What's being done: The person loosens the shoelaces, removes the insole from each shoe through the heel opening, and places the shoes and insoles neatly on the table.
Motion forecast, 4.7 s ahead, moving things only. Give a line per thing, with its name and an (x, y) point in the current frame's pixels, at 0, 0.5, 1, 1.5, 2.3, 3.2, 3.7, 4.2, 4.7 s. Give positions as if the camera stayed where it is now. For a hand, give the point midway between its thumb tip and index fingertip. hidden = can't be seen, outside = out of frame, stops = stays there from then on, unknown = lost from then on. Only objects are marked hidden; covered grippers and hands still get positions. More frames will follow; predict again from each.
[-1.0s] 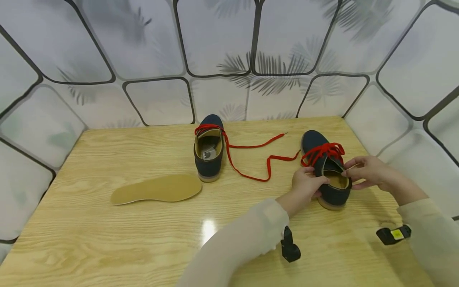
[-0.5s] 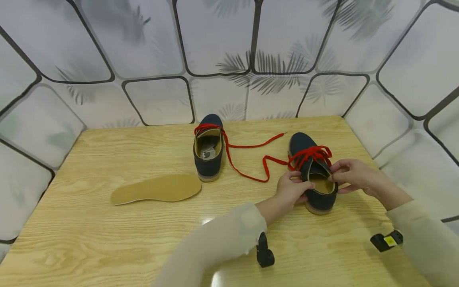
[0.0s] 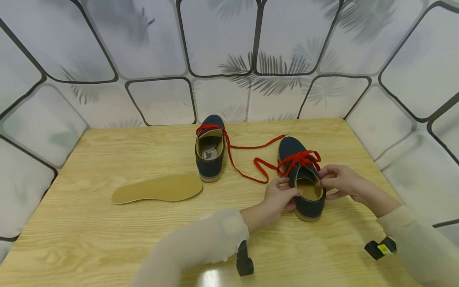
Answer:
navy shoe with tan insole: (301, 178) (287, 183) (275, 186) (260, 193) (255, 202) stops
red shoelace: (300, 159) (286, 163) (275, 167) (259, 173) (253, 182) (253, 181) (253, 181) (254, 180) (259, 177)
left hand: (295, 185) (280, 189) (266, 192) (249, 202) (243, 212) (237, 200) (242, 208) stops
right hand: (316, 181) (301, 186) (290, 189) (276, 197) (269, 207) (276, 195) (274, 184) (271, 185) (277, 162)

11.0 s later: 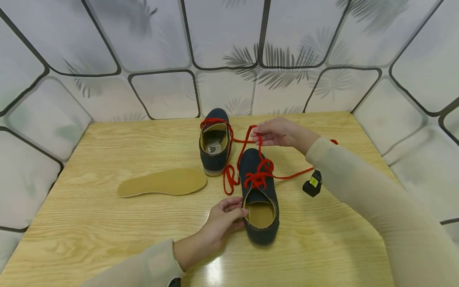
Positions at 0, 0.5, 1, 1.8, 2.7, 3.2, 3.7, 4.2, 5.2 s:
red shoelace: (261, 167) (257, 169) (257, 176) (257, 176) (257, 178) (258, 175) (258, 174) (260, 170) (267, 161)
right hand: (253, 130) (244, 115) (244, 126) (256, 156) (266, 184) (266, 178) (263, 173) (269, 161) (283, 132)

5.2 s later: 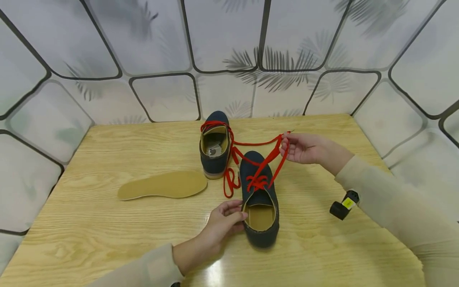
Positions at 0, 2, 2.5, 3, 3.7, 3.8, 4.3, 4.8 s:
red shoelace: (268, 163) hidden hidden (284, 171) stops
left hand: (244, 208) (244, 209) (244, 208) (244, 209) (244, 211) (244, 210) (244, 205) (247, 194)

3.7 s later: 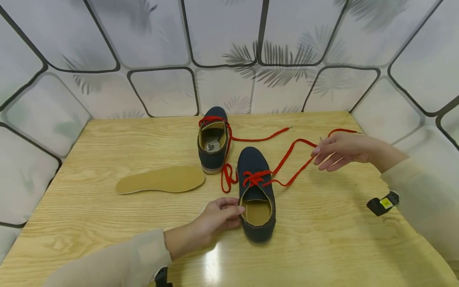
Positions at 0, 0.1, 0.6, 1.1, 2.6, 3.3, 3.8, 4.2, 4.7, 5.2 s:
left hand: (242, 205) (242, 205) (242, 199) (245, 188) (236, 182) (238, 187) stops
right hand: (313, 155) (311, 161) (295, 177) (277, 191) (272, 183) (275, 185) (274, 186) (271, 191) (263, 196) (258, 191)

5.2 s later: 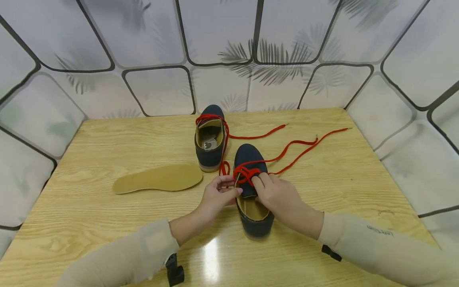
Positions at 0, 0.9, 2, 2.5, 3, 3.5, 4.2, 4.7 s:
right hand: (256, 189) (254, 181) (255, 175) (260, 178) (257, 172) (265, 174) (265, 173) (265, 170)

